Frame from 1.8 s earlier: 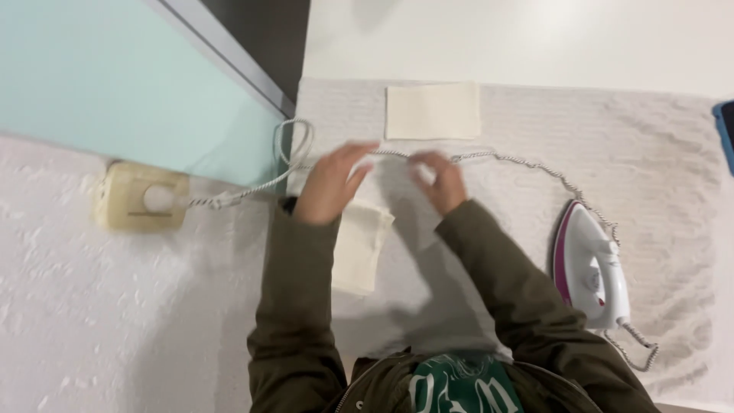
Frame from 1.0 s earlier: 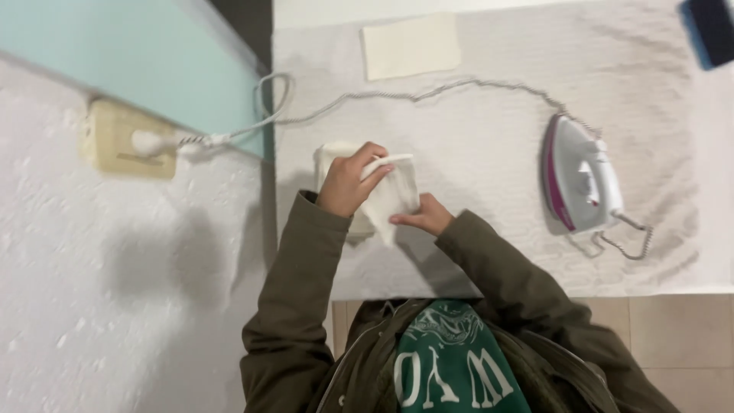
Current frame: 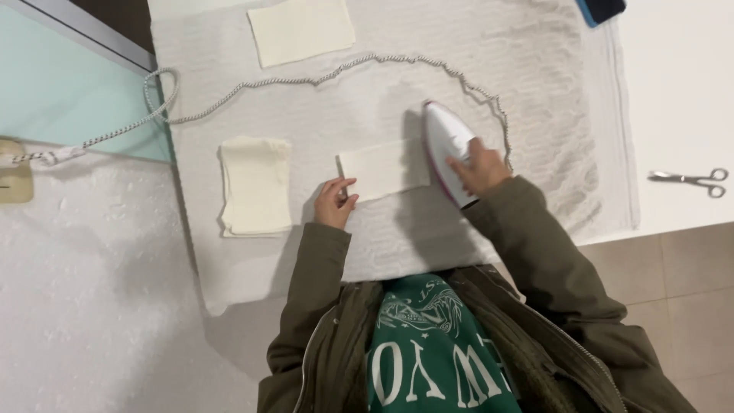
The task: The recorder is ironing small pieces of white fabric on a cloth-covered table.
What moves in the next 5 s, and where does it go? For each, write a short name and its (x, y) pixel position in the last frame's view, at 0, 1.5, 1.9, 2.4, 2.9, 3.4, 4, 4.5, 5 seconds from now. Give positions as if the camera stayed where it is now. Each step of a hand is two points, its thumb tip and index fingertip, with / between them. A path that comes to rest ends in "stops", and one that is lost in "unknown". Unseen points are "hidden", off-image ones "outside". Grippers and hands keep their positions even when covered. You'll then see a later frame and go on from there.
white and magenta iron: (454, 151) (374, 176) (370, 162) (376, 166) (373, 154) (387, 161) (394, 150) (396, 164) (400, 163)
small white fabric piece: (384, 170) (381, 147) stops
left hand: (355, 197)/(353, 182) (340, 206)/(339, 200) (338, 206)/(337, 201) (339, 208)/(337, 203) (336, 209)/(334, 203) (342, 180)/(344, 150) (350, 176)/(342, 148) (361, 172)/(348, 145) (360, 171)/(348, 143)
right hand: (449, 159)/(466, 153) (366, 165)/(385, 164) (362, 155)/(385, 150) (367, 155)/(388, 153) (365, 145)/(387, 145) (377, 152)/(399, 148) (387, 141)/(409, 139) (387, 152)/(402, 161) (393, 147)/(412, 152)

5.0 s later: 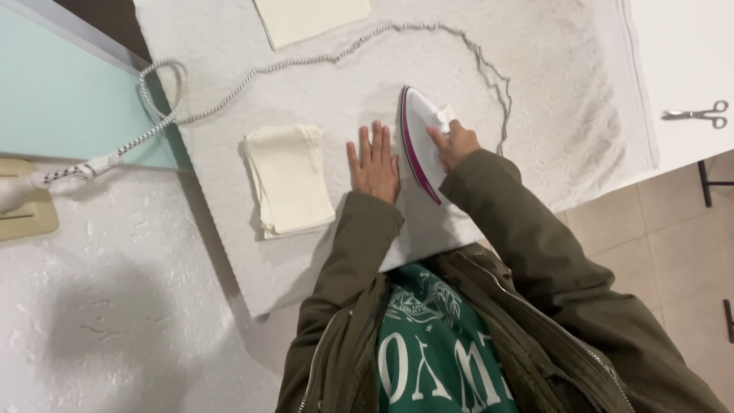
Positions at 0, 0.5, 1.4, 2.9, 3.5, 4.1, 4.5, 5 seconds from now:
white and magenta iron: (427, 141) (428, 137) (442, 134) (463, 129) (459, 129) (469, 123) (403, 152) (388, 136)
left hand: (395, 154)/(383, 124) (392, 151)/(383, 120) (403, 147)/(397, 117) (418, 147)/(409, 115) (402, 153)/(396, 121) (393, 162)/(380, 132) (374, 180)/(359, 152) (374, 178)/(356, 151)
right hand: (429, 125)/(445, 128) (430, 121)/(445, 129) (444, 119)/(459, 129) (467, 113)/(484, 119) (462, 122)/(476, 125) (475, 105)/(493, 110) (407, 147)/(425, 140) (387, 124)/(408, 123)

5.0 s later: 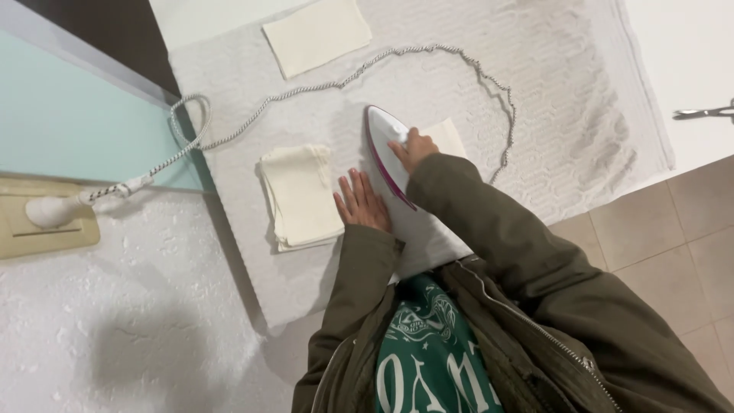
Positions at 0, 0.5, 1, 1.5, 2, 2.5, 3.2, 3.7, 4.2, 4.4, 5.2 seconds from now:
white and magenta iron: (391, 155) (394, 156) (399, 169) (393, 160) (400, 168) (404, 160) (426, 157) (425, 145) (439, 146) (447, 149) (470, 141)
left hand: (378, 194)/(360, 170) (378, 194)/(359, 169) (380, 200)/(359, 175) (378, 199)/(357, 176) (378, 200)/(357, 175) (376, 200)/(357, 175) (392, 179)/(379, 153) stops
right hand: (390, 144)/(410, 142) (396, 149)/(417, 145) (398, 156)/(419, 156) (394, 147)/(414, 148) (401, 158)/(423, 156) (404, 149)/(426, 150) (426, 146)/(448, 147) (428, 134)/(446, 138) (442, 134)/(460, 137) (448, 137)/(469, 139) (474, 128)/(493, 131)

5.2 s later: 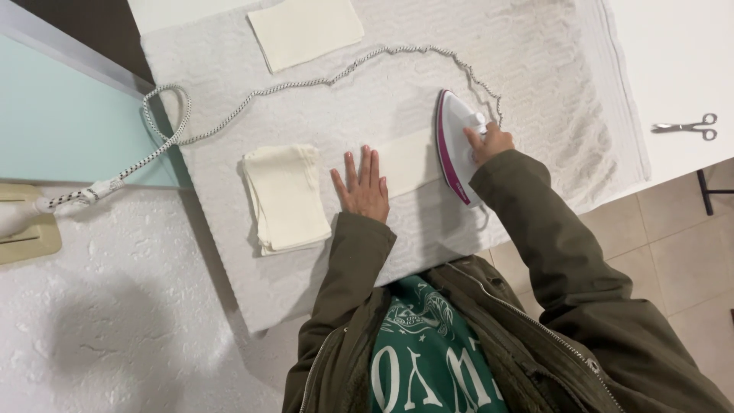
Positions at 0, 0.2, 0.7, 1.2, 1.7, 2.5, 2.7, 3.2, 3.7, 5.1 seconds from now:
white and magenta iron: (461, 143) (476, 135) (507, 120) (507, 120) (482, 137) (386, 161) (380, 149) (385, 156) (383, 138) (408, 143)
small white fabric piece: (405, 162) (405, 162) (441, 160) (450, 144) stops
left hand: (383, 179)/(373, 151) (381, 172)/(368, 146) (379, 161)/(372, 158) (380, 184)/(385, 176) (369, 190)/(359, 166) (360, 190)/(347, 164) (360, 191)/(347, 163) (360, 186)/(348, 162) (361, 186)/(348, 162) (381, 173)/(368, 143)
right hand: (465, 130)/(484, 134) (480, 122)/(501, 117) (418, 152)/(404, 132) (460, 147)/(448, 146) (484, 135)/(498, 136) (386, 164)/(408, 160) (385, 162)/(409, 153) (386, 160)/(407, 154) (386, 143)/(407, 141) (412, 141)/(436, 135)

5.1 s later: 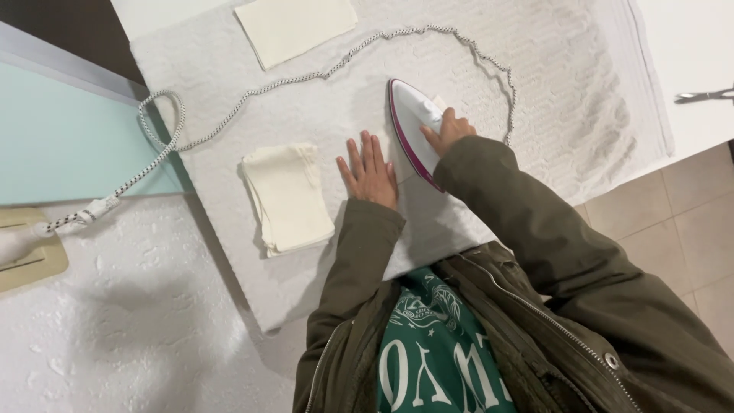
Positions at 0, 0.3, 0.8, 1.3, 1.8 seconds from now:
white and magenta iron: (417, 128) (417, 127) (423, 123) (431, 108) (447, 110)
right hand: (421, 127)/(446, 118) (422, 128)/(447, 118) (426, 119)/(452, 112) (435, 108)/(464, 100) (450, 106)/(478, 100)

